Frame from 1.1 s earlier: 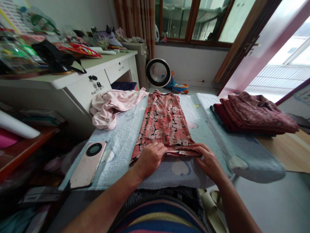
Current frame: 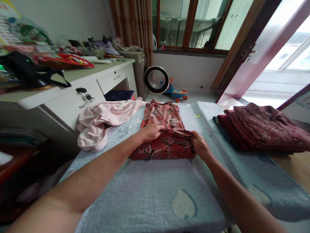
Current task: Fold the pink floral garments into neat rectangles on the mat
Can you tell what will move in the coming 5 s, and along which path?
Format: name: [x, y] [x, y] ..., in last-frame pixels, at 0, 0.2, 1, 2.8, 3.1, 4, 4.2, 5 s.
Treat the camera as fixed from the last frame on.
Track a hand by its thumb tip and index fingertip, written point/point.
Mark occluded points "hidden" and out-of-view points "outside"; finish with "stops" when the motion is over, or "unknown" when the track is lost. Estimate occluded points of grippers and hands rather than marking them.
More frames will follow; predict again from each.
left hand: [160, 133]/[165, 134] [161, 126]/[164, 125] [148, 133]/[147, 133] [143, 133]/[144, 126] [141, 131]/[148, 123] [163, 128]/[163, 125] [163, 125]/[164, 125] [173, 141]/[172, 133]
right hand: [190, 136]/[187, 138] [187, 128]/[184, 129] [184, 129]/[185, 124] stops

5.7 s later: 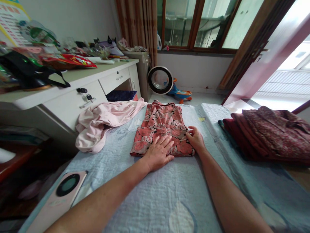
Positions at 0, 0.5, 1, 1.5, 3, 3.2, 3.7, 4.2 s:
left hand: [174, 158]/[175, 143] [174, 161]/[175, 148] [169, 165]/[170, 149] [145, 157]/[154, 144] [152, 137]/[155, 136] [159, 145]/[160, 137] [160, 142]/[162, 137] [164, 147]/[165, 138]
right hand: [186, 132]/[187, 128] [188, 133]/[188, 131] [176, 147]/[175, 139] [164, 146]/[162, 136] [160, 149]/[160, 139] [160, 149]/[160, 138] [167, 142]/[167, 134] [166, 144]/[166, 137]

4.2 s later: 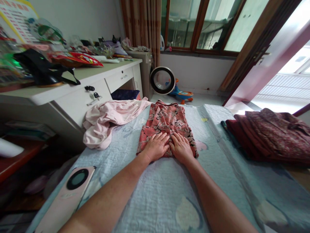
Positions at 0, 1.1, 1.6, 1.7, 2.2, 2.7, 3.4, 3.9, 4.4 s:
left hand: [169, 146]/[169, 137] [170, 146]/[170, 137] [170, 146]/[169, 137] [170, 146]/[169, 137] [170, 148]/[169, 139] [144, 156]/[154, 144] [142, 154]/[150, 146] [143, 149]/[149, 143] [141, 150]/[149, 143]
right hand: [170, 143]/[170, 136] [172, 143]/[169, 137] [171, 143]/[169, 138] [171, 143]/[169, 137] [171, 143]/[169, 138] [173, 143]/[170, 138] [196, 157]/[191, 145] [196, 153]/[192, 147] [196, 155]/[191, 148]

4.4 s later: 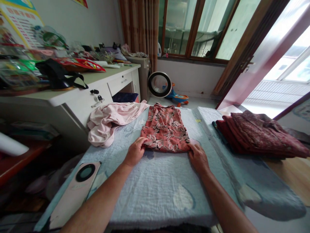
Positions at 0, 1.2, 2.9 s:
pink floral garment: [165, 129] [166, 129] [166, 117]
left hand: [142, 147]/[149, 141] [141, 145]/[148, 140] [151, 113]/[154, 113]
right hand: [191, 151]/[186, 145] [191, 147]/[187, 143] [179, 112]/[179, 107]

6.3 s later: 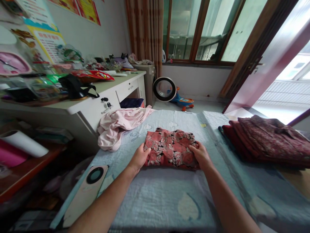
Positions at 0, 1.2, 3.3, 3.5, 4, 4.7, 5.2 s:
pink floral garment: [171, 149] [171, 150] [171, 151] [171, 150] [170, 137] [170, 137] [171, 142]
left hand: [151, 149]/[151, 145] [150, 135]/[150, 134] [157, 138]/[157, 131] [157, 137]/[156, 128] [157, 126]/[157, 122] [152, 122]/[152, 121] [145, 142]/[144, 140]

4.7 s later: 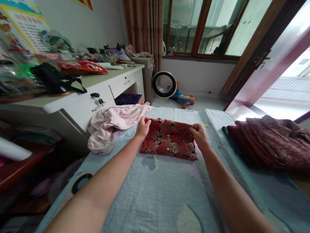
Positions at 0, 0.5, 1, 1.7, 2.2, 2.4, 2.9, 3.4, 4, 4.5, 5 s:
pink floral garment: [169, 138] [170, 147] [169, 171] [170, 170] [170, 172] [170, 172] [171, 172] [170, 173] [167, 172] stops
left hand: [149, 121]/[149, 120] [139, 146]/[138, 143] [132, 208]/[135, 191] [165, 176]/[167, 165] [166, 186]/[170, 184] [163, 191]/[170, 188] [164, 190]/[171, 186] [162, 200]/[166, 196] [141, 182]/[145, 166] [133, 186]/[144, 178] [132, 186]/[140, 166]
right hand: [190, 128]/[191, 128] [204, 157]/[206, 154] [203, 210]/[199, 202] [197, 178]/[195, 168] [202, 184]/[198, 180] [202, 186]/[198, 175] [201, 188]/[197, 183] [195, 190]/[188, 179] [194, 191]/[184, 178] [195, 197]/[186, 191] [195, 196]/[186, 190]

